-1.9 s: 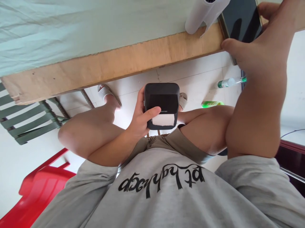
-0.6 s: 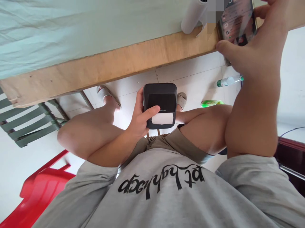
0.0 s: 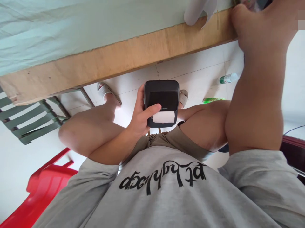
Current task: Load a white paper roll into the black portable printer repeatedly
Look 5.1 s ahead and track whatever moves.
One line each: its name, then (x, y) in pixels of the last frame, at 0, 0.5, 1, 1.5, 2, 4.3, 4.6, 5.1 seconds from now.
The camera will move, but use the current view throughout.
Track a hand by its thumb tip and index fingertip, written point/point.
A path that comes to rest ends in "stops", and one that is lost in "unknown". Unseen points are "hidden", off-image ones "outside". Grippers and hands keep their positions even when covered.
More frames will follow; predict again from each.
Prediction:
black portable printer: (162, 103) (163, 103) (166, 100) (169, 105) (166, 104) (157, 106) (160, 106) (164, 106)
white paper roll with wide core: (197, 10) (197, 10) (197, 10) hidden hidden (206, 42) (171, 96) (164, 99)
white paper roll with narrow core: (163, 117) (164, 117) (166, 114) (175, 102) (169, 107) (141, 29) (141, 29) hidden
left hand: (159, 105)/(151, 86) (144, 90)/(153, 90) (149, 87)/(156, 84) (160, 94)/(163, 87) (159, 93)/(159, 87) (145, 96)/(148, 91) (148, 95)/(150, 91) (154, 93)/(156, 89)

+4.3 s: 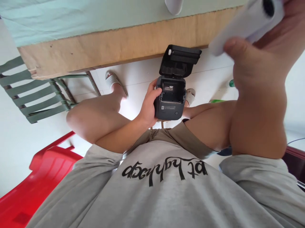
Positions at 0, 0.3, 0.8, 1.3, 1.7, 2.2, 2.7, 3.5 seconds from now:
black portable printer: (171, 96) (172, 98) (178, 98) (184, 96) (185, 96) (183, 95) (180, 95) (183, 98)
white paper roll with wide core: (248, 25) (189, 86) (177, 91) (184, 99) (183, 110) (176, 112) (178, 108) (178, 110)
left hand: (162, 84)/(163, 81) (164, 84)/(165, 81) (170, 83)/(171, 80) (186, 100)/(177, 79) (186, 106)/(177, 78) (181, 92)/(177, 87) (160, 79)/(172, 85) (167, 79)/(172, 92)
right hand: (219, 60)/(245, 27) (188, 95)/(190, 82) (180, 93)/(180, 94) (216, 84)/(215, 88) (210, 78)/(207, 66) (181, 104)/(184, 70) (186, 95)/(184, 73) (183, 109)/(179, 78)

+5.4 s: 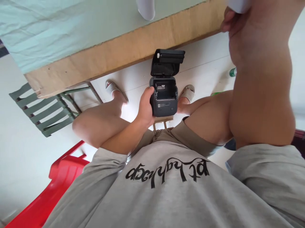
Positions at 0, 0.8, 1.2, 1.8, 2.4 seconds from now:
black portable printer: (164, 95) (153, 101) (157, 99) (170, 97) (175, 92)
white paper roll with narrow core: (146, 9) (145, 2) (162, 9) (178, 83) (176, 92)
left hand: (152, 83)/(159, 92) (140, 91)/(145, 97) (146, 87)/(152, 93) (162, 81)/(165, 89) (177, 92)/(169, 86)

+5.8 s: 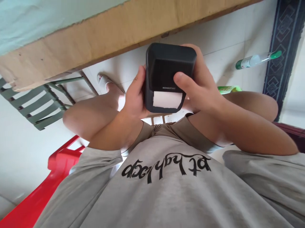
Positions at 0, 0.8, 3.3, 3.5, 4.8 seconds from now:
black portable printer: (169, 77) (174, 92) (155, 99) (152, 100) (155, 93)
white paper roll with narrow core: (167, 100) (175, 92) outside stops
left hand: (133, 63)/(163, 64) (161, 75)/(175, 86) (142, 87)/(152, 90) (142, 86)/(148, 92) (153, 90)/(151, 86)
right hand: (173, 75)/(173, 53) (216, 51)/(206, 56) unknown

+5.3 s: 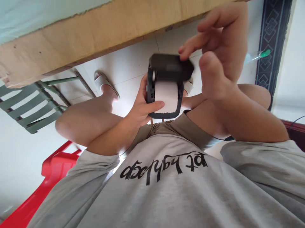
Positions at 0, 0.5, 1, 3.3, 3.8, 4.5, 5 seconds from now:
black portable printer: (165, 89) (155, 85) (158, 84) (154, 91) (152, 91) (152, 93) (154, 91)
white paper roll with wide core: (166, 95) (156, 103) (159, 99) hidden hidden hidden hidden
white paper roll with narrow core: outside outside outside outside (159, 22) (166, 61) (157, 82)
left hand: (169, 101)/(155, 76) (149, 79)/(150, 79) (132, 69)/(151, 74) (147, 78)/(153, 83) (143, 78)/(146, 86) stops
right hand: (205, 59)/(194, 33) (154, 94)/(154, 60) (160, 85)/(153, 57) unknown

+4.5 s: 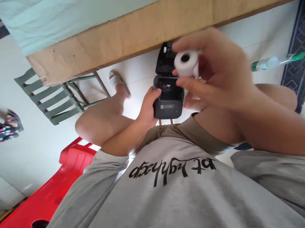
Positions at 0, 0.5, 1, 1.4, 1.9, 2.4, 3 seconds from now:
black portable printer: (169, 96) (171, 94) (172, 93) (173, 92) (179, 92) (175, 93) (176, 91)
white paper roll with narrow core: (187, 65) (172, 84) (170, 84) (171, 90) (178, 99) (174, 107) (175, 102)
left hand: (162, 84)/(165, 89) (162, 82)/(164, 87) (161, 82)/(166, 85) (173, 92)/(166, 85) (180, 103)/(166, 74) (173, 92)/(168, 83) (156, 77)/(169, 81)
right hand: (174, 78)/(165, 52) (174, 88)/(174, 85) (176, 84)/(175, 86) (173, 108)/(179, 101) (207, 66)/(201, 49) (171, 99)/(169, 72) (177, 91)/(169, 70)

